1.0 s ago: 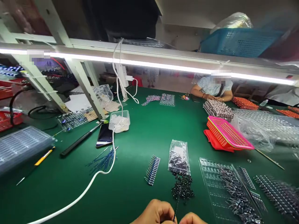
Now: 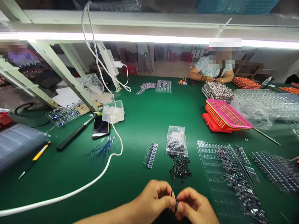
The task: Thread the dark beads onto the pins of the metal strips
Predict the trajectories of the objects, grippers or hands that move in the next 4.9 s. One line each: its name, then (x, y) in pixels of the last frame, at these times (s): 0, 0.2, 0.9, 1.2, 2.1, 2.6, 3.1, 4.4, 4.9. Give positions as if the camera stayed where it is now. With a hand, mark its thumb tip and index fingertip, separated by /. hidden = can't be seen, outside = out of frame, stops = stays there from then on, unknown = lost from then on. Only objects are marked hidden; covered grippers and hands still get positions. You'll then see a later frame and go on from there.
thin blue metal strip: (173, 185) (171, 179) (171, 175) (169, 176) (168, 172) (167, 169) (170, 180) hidden hidden
single metal pin with bead: (176, 206) (176, 193) (178, 190) (177, 193) (236, 158) hidden hidden hidden hidden
left hand: (178, 201)/(173, 202) (177, 197)/(174, 198) (172, 186)/(176, 179) (172, 188)/(170, 195) unknown
right hand: (176, 199)/(177, 201) (179, 194)/(179, 191) (181, 190)/(182, 191) (179, 193)/(179, 194) (247, 173)/(245, 175) (219, 201)/(219, 201) (178, 198)/(178, 188) (182, 202)/(179, 199) (181, 202)/(177, 199)

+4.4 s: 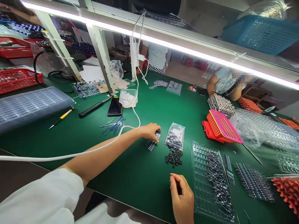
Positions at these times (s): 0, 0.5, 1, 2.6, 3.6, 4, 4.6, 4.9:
comb-like metal strip with pins: (153, 142) (152, 143) (169, 161) (166, 180) (162, 181) (160, 176) (159, 177) (158, 174)
left hand: (158, 142)/(161, 131) (155, 142)/(158, 134) (170, 162)/(168, 163) (173, 166)/(168, 172) (170, 170)/(170, 169) (169, 163)/(168, 166) (168, 165)/(168, 164) (167, 162)/(167, 163)
right hand: (172, 179)/(170, 177) (172, 179)/(169, 178) (185, 179)/(174, 178) (172, 173)/(171, 174) (171, 174)/(171, 173) (181, 173)/(180, 166) (185, 175)/(180, 166) (184, 174)/(182, 169)

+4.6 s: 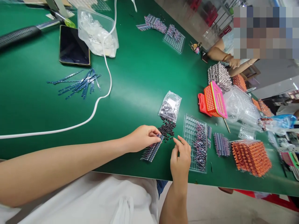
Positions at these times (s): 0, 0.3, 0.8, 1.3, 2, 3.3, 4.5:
comb-like metal strip with pins: (151, 150) (151, 148) (151, 148) (152, 148) (152, 148) (152, 148) (163, 147)
left hand: (163, 140)/(162, 138) (162, 137)/(161, 136) (162, 137)/(161, 137) (163, 138)/(161, 138) (162, 138)/(161, 138) (163, 139)/(162, 140) (167, 144)/(166, 145)
right hand: (177, 147)/(172, 139) (176, 146)/(174, 141) (178, 145)/(174, 139) (177, 146)/(172, 138) (179, 147)/(175, 141) (175, 141)/(172, 142) (170, 147)/(171, 145)

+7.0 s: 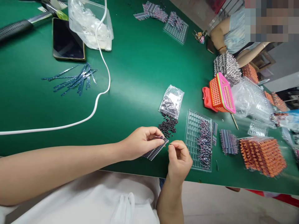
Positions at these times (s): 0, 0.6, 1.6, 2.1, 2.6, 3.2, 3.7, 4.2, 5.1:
comb-like metal strip with pins: (156, 150) (158, 147) (156, 150) (158, 150) (158, 151) (150, 161) (149, 162) (150, 159) (158, 147)
left hand: (166, 142)/(165, 143) (165, 146)/(165, 146) (165, 146)/(165, 147) (165, 149)/(166, 150) (166, 149)/(166, 151) (166, 147)/(165, 149) stops

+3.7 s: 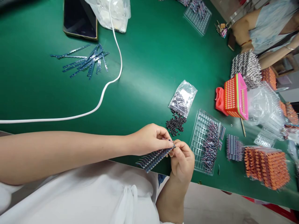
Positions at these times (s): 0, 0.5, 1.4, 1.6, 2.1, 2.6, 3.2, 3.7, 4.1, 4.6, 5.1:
comb-like metal strip with pins: (155, 159) (156, 156) (165, 145) (165, 149) (163, 152) (160, 153) (160, 154) (158, 154) (157, 156) stops
right hand: (176, 147)/(174, 149) (174, 146)/(174, 145) (174, 145)/(176, 142) (175, 146)/(178, 142) (176, 145)/(177, 143) (178, 146)/(177, 147) (176, 147)/(176, 147) (175, 146)/(174, 147) stops

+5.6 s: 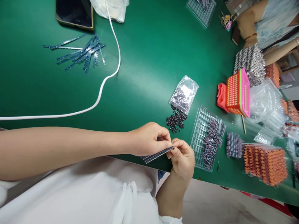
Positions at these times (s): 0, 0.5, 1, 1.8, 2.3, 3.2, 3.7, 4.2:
comb-like metal strip with pins: (156, 155) (155, 156) (154, 156) (157, 149) (161, 148) (161, 148) (160, 137) (160, 136)
small dark bead: (173, 147) (172, 149) (171, 149) (172, 140) (172, 141) hidden hidden hidden
single metal pin: hidden hidden hidden hidden (173, 142) (223, 142) hidden hidden
left hand: (170, 145)/(167, 150) (169, 147)/(166, 152) (168, 147)/(164, 153) (171, 142)/(171, 142) (173, 142)/(169, 146) (177, 141)/(169, 143) (174, 128)/(168, 130) (173, 127)/(168, 129)
right hand: (173, 147)/(172, 148) (171, 149)/(172, 149) (171, 149)/(171, 149) (175, 141)/(175, 140) (175, 143)/(174, 142) (224, 146)/(223, 145) (197, 148)/(197, 142) (183, 137)/(181, 132)

